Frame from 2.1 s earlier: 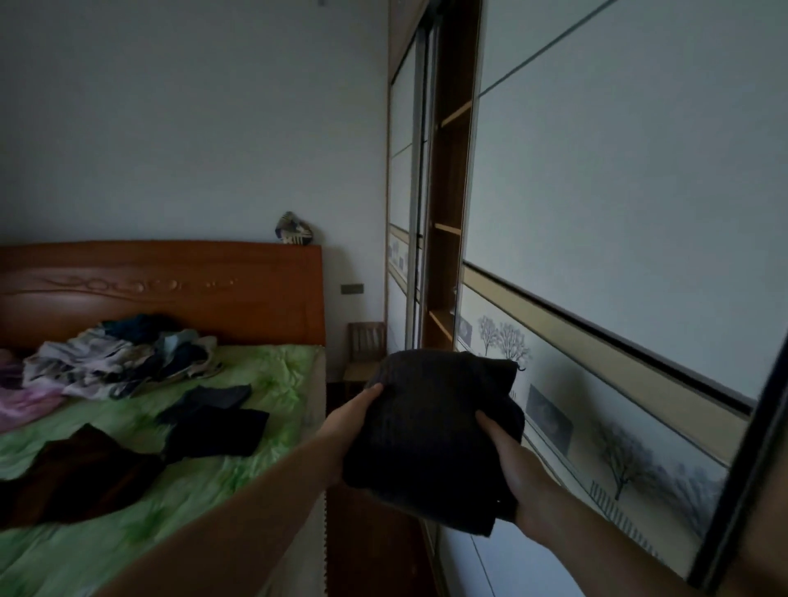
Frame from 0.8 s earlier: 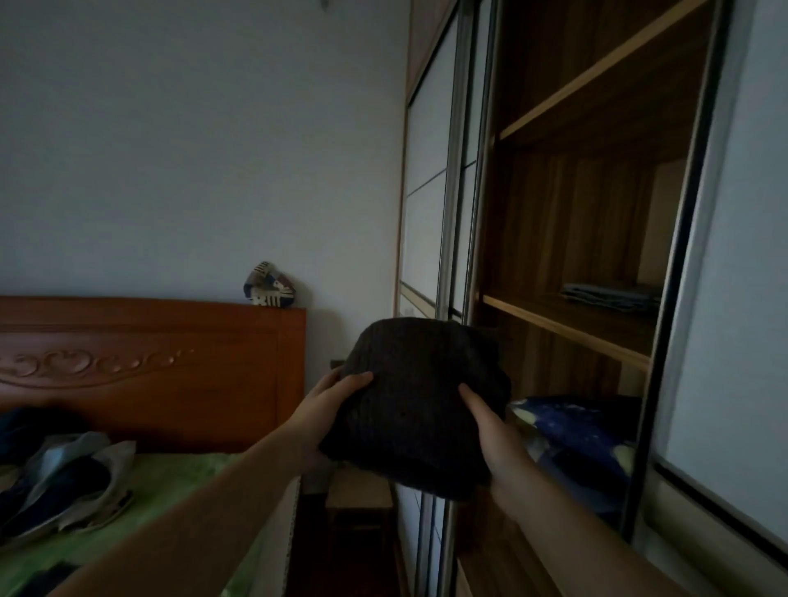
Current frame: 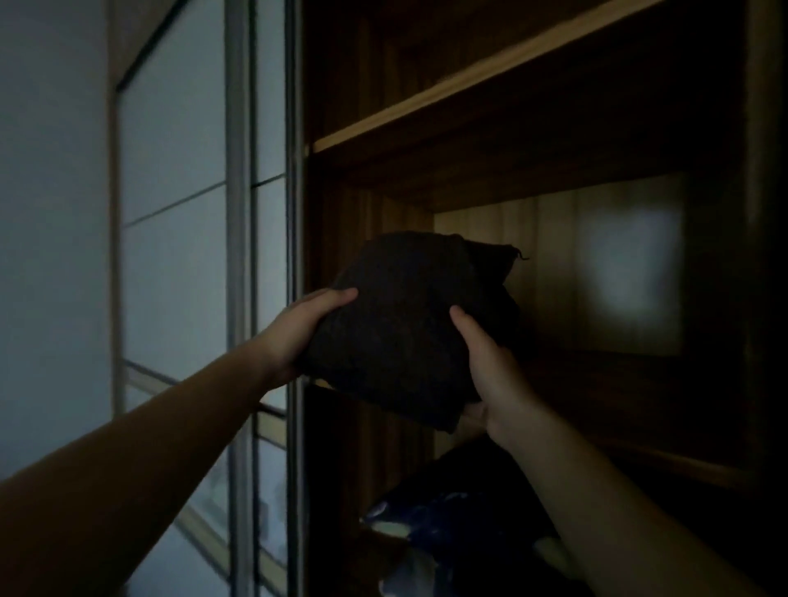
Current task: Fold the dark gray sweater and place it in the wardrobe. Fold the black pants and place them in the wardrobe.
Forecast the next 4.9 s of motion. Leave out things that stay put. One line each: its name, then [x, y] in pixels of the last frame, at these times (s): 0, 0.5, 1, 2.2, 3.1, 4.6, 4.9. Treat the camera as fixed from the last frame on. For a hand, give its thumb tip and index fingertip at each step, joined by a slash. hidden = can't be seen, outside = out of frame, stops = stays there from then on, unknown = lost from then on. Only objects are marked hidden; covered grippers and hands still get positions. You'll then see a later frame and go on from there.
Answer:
dark gray sweater: [409, 325] [444, 336] [422, 333] [452, 338] hidden hidden hidden
left hand: [357, 292]/[369, 297] [411, 299]/[421, 301] [412, 350]/[415, 309] [308, 372]/[307, 351] unknown
right hand: [449, 308]/[457, 323] [494, 302]/[534, 297] [440, 300]/[466, 306] [339, 361]/[343, 329] unknown

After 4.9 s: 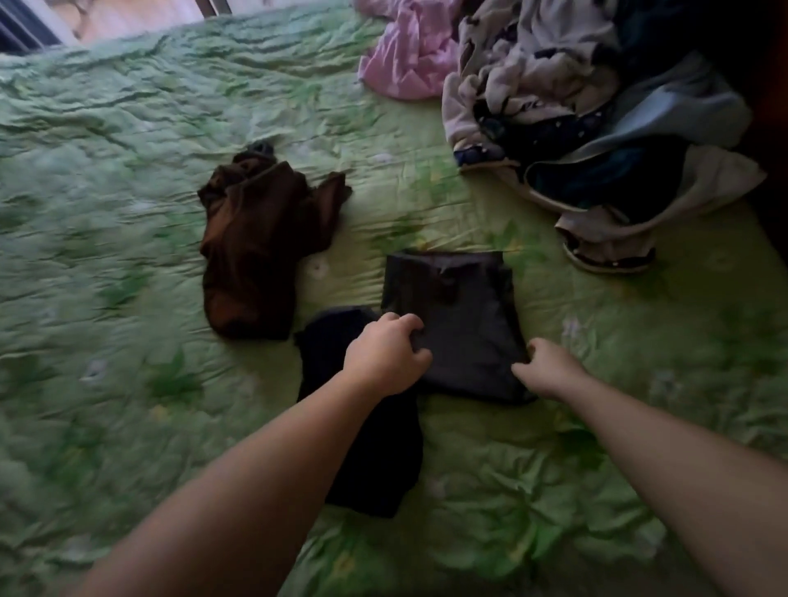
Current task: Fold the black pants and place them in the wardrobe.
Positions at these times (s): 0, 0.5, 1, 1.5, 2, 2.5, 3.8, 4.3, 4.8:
charcoal black pants: [453, 322] [442, 293] [418, 179] [210, 151] outside outside hidden hidden outside
left hand: [426, 349]/[423, 322] [429, 365]/[428, 309] [397, 33]/[350, 105] outside unknown
right hand: [512, 364]/[527, 351] [452, 299]/[449, 302] [425, 21]/[436, 13] outside outside unknown

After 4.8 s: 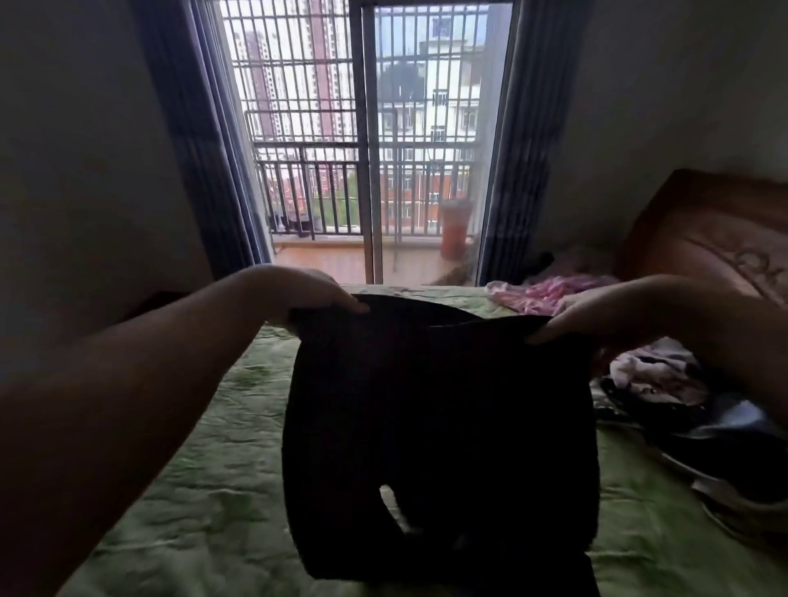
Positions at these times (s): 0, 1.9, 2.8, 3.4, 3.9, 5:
charcoal black pants: [443, 437] hidden [217, 430] [296, 432] [320, 440] [274, 404]

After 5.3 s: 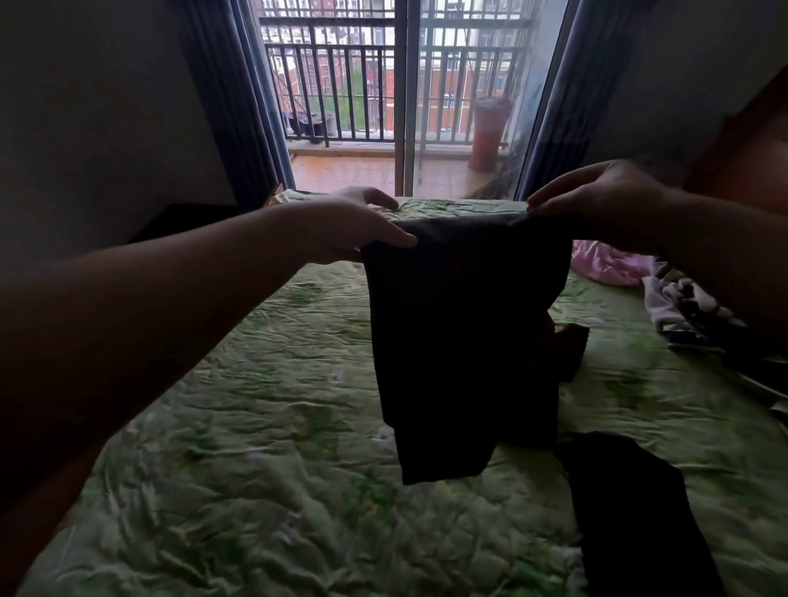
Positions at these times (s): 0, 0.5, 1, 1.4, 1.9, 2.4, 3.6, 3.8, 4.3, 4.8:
charcoal black pants: [458, 335] [457, 311] [431, 290] [414, 297] [342, 315] [330, 297] [363, 450] [365, 440] [366, 444] [369, 463]
left hand: [410, 246]/[404, 213] [413, 218]/[409, 197] [400, 194]/[404, 169] [355, 248]/[360, 222] [275, 255]/[283, 251] [269, 221]/[268, 221] [313, 444]/[314, 438] [321, 415]/[314, 416] [328, 427]/[312, 429] [338, 457]/[340, 474]
right hand: [533, 216]/[529, 204] [541, 222]/[525, 201] [518, 205]/[514, 185] [468, 215]/[467, 195] [415, 270]/[412, 269] [367, 204]/[363, 207] [393, 433]/[393, 431] [383, 388]/[385, 389] [380, 407]/[392, 403] [382, 442]/[387, 452]

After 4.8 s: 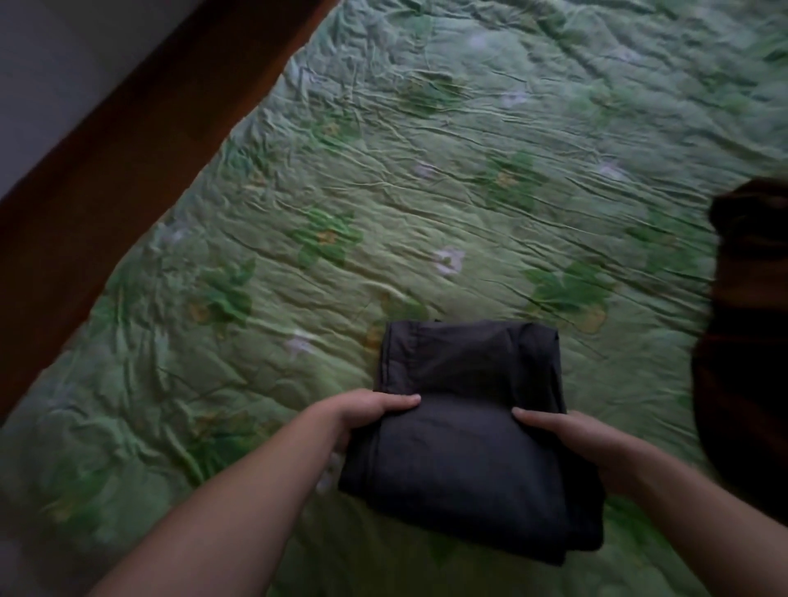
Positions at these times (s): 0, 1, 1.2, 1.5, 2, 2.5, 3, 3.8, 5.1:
charcoal black pants: [472, 437] [476, 395] [470, 402] [468, 410] [460, 421] [462, 412] [421, 439] hidden hidden
left hand: [422, 407]/[418, 425] [441, 437]/[468, 395] [453, 426]/[465, 386] [425, 446]/[419, 405] [424, 478]/[446, 391] [428, 419]/[448, 381] [317, 451]/[365, 427] unknown
right hand: [507, 420]/[507, 430] [469, 340]/[476, 321] [472, 371]/[476, 363] [479, 464]/[475, 420] [461, 494]/[469, 408] [486, 457]/[470, 396] [424, 265]/[418, 176] unknown

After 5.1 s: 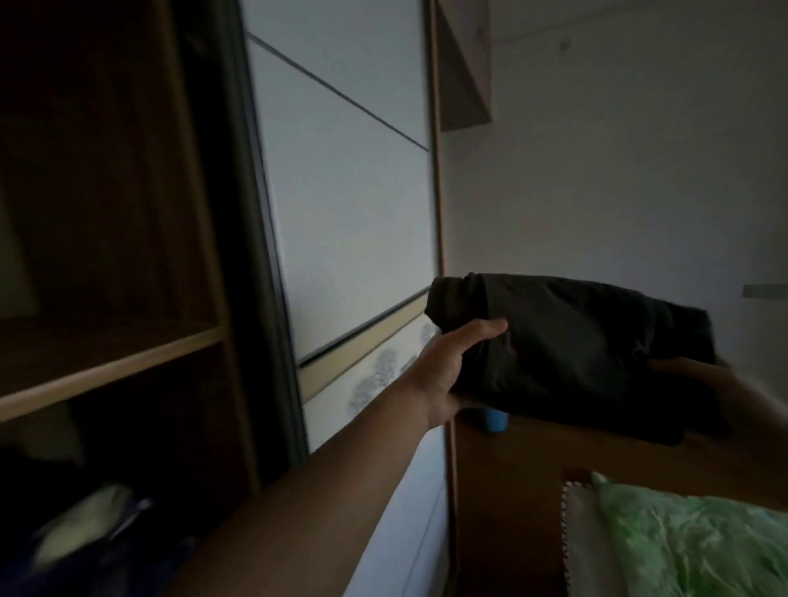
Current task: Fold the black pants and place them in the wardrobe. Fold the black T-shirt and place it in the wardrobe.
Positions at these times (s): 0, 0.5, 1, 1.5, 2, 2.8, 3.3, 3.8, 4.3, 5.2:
charcoal black pants: [573, 354] [378, 341] [220, 329] [88, 320] [51, 328] [48, 296] outside hidden hidden hidden

